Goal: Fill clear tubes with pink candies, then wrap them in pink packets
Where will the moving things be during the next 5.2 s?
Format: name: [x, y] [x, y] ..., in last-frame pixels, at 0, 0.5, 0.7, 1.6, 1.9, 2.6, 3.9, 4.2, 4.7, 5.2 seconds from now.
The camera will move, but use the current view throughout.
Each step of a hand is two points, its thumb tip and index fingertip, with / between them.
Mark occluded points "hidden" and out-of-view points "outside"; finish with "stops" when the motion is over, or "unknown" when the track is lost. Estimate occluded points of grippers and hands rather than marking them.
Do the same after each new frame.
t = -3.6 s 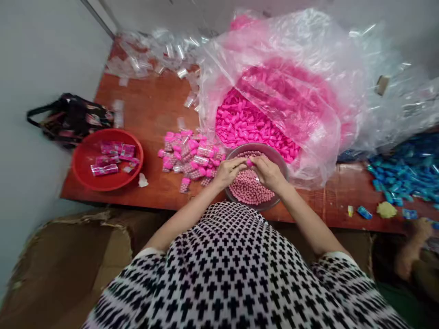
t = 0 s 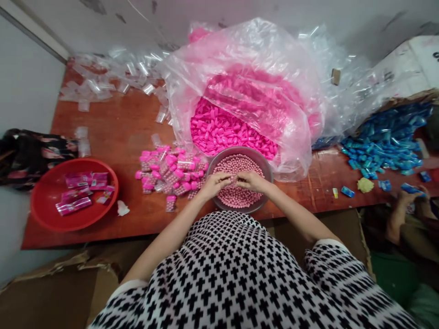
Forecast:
clear candy tube: [233, 179] [223, 173] [222, 170] [230, 168] [229, 171] [230, 170] [228, 173] [229, 176] [226, 173] [227, 179]
pink wrapper: hidden hidden [253, 126] [237, 168] [243, 170] [239, 166] [233, 171] [232, 174] [236, 172] [232, 179]
left hand: [232, 182]/[235, 176] [222, 171]/[225, 168] [222, 169]/[224, 167] [228, 168]/[229, 164] [229, 171]/[230, 167] [229, 171]/[231, 166] [232, 175]/[236, 169] [233, 177]/[236, 171] [228, 175]/[230, 169] [230, 179]/[233, 175]
right hand: [235, 185]/[235, 184] [253, 137]/[252, 137] [253, 128]/[251, 130] [237, 169]/[234, 164] [241, 163]/[241, 164] [238, 166]/[238, 166] [235, 176]/[232, 171] [232, 177]/[230, 174] [244, 170]/[239, 167] [232, 175]/[231, 177]

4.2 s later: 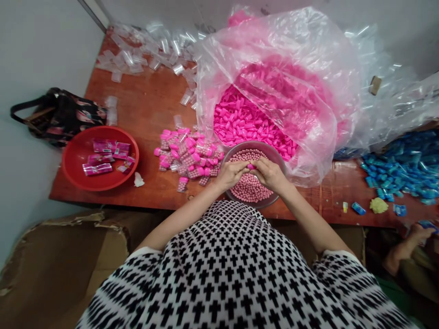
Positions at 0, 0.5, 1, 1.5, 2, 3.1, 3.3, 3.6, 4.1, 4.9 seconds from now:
clear candy tube: [246, 167] [245, 164] [245, 171] [247, 169] [245, 170] [245, 171] [241, 171] [237, 169] [236, 172] [239, 168]
pink wrapper: [250, 166] [255, 165] [250, 171] [252, 169] [249, 167] [249, 169] [245, 168] [241, 167] [241, 169] [242, 163]
left hand: [250, 170]/[254, 165] [246, 167]/[248, 161] [249, 171]/[251, 167] [249, 170]/[252, 165] [246, 168]/[250, 164] [246, 169]/[249, 164] [241, 168]/[243, 164] [238, 169]/[240, 164] [239, 171]/[242, 165] [243, 168]/[245, 166]
right hand: [250, 169]/[248, 166] [265, 164]/[259, 160] [251, 167]/[249, 169] [254, 168]/[250, 167] [252, 161]/[248, 166] [249, 165]/[246, 167] [244, 163]/[240, 167] [240, 170]/[237, 163] [243, 169]/[239, 163] [239, 178]/[242, 157]

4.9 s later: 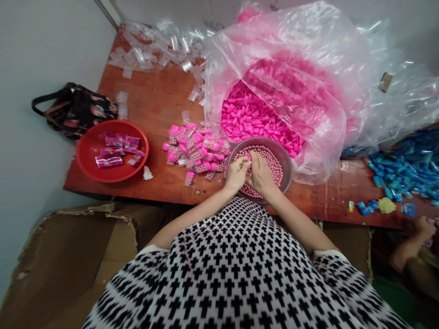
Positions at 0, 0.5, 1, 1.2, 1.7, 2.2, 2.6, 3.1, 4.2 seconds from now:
clear candy tube: [247, 162] [246, 160] [207, 131] [203, 120] stops
pink wrapper: [249, 157] [248, 157] [217, 132] [205, 122] stops
clear candy tube: hidden hidden [265, 172] [265, 172] [257, 169] [262, 173] [248, 172] [257, 166] [254, 160]
left hand: [250, 162]/[252, 160] [251, 161]/[250, 157] [219, 144]/[216, 135] [247, 167]/[248, 161] [259, 172]/[259, 166] [247, 167]/[247, 164] [246, 174]/[247, 165] [255, 169]/[256, 163] [255, 163]/[257, 159]
right hand: [246, 172]/[249, 152] [241, 172]/[248, 148] [268, 174]/[266, 168] [264, 176]/[264, 172] [261, 169]/[261, 165] [262, 174]/[260, 176] [250, 176]/[250, 173] [260, 169]/[258, 161] [280, 135]/[276, 132]

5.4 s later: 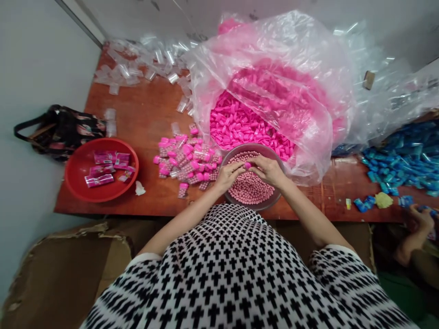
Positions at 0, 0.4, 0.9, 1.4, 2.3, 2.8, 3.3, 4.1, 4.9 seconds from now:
clear candy tube: [244, 166] [245, 174] [240, 164] [242, 170] [169, 133] hidden hidden hidden hidden
pink wrapper: [248, 165] [249, 173] [253, 166] [247, 169] [174, 136] hidden hidden hidden hidden
bunch of empty clear tubes: [185, 99] [185, 99] [185, 99] [185, 99] [185, 99] [187, 99] [174, 90] [250, 162] [253, 171]
left hand: [245, 169]/[247, 164] [247, 175]/[250, 172] [242, 167]/[244, 162] [242, 170]/[246, 167] [168, 132]/[168, 126] [190, 114]/[182, 91] [177, 95]/[170, 81] [248, 169]/[243, 146] [246, 161]/[241, 151]
right hand: [249, 169]/[245, 164] [249, 178]/[248, 176] [264, 169]/[259, 163] [248, 168]/[244, 169] [186, 123]/[186, 121] [195, 104]/[186, 88] [177, 103]/[171, 89] [258, 167]/[260, 156] [262, 175]/[260, 169]

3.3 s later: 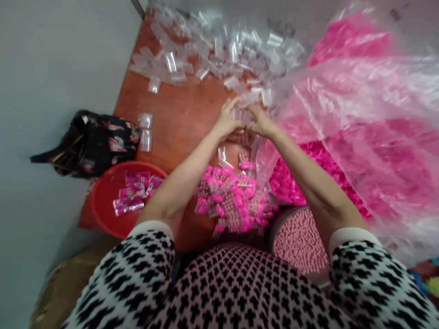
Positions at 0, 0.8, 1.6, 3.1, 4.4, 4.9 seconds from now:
bunch of empty clear tubes: [244, 114] [329, 248] [331, 262] [335, 263] stops
clear candy tube: hidden hidden hidden [320, 264] [339, 266] [356, 292]
pink wrapper: hidden hidden hidden hidden [377, 249] [365, 292]
left hand: [245, 122]/[241, 100] [324, 256]/[321, 218] [327, 250]/[317, 225] [322, 275]/[316, 254] [348, 275]/[336, 253] [361, 307]/[352, 282]
right hand: [241, 130]/[238, 110] [332, 251]/[335, 233] [333, 259]/[327, 245] [321, 273]/[317, 264] [393, 253]/[383, 236] [368, 303]/[361, 284]

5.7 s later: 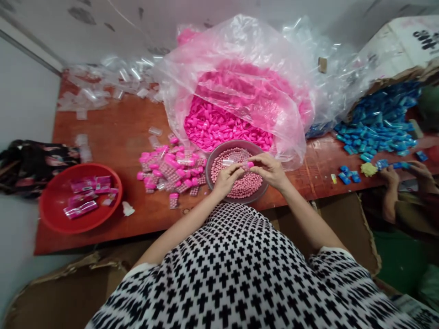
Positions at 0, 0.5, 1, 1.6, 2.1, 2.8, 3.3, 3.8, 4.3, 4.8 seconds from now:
clear candy tube: [245, 166] [240, 172] [241, 172] [234, 179] [214, 171] hidden hidden hidden hidden hidden
pink wrapper: [250, 164] [245, 171] [246, 171] [240, 178] [219, 169] hidden hidden hidden hidden hidden
clear candy tube: hidden hidden hidden hidden hidden [229, 167] [235, 179] [229, 177] [232, 172] [233, 170]
left hand: [243, 170]/[245, 167] [243, 173]/[246, 171] [243, 174]/[247, 174] [235, 180]/[238, 177] [212, 172]/[215, 169] [227, 173]/[226, 169] [215, 177]/[217, 174] [227, 178]/[228, 173] [230, 175]/[232, 171] [230, 172]/[232, 169]
right hand: [251, 168]/[248, 160] [246, 174]/[242, 170] [246, 177]/[242, 170] [241, 175]/[235, 176] [225, 168]/[219, 171] [234, 169]/[235, 163] [236, 182]/[235, 184] [228, 182]/[229, 177] [235, 177]/[231, 174] [240, 169]/[233, 164]

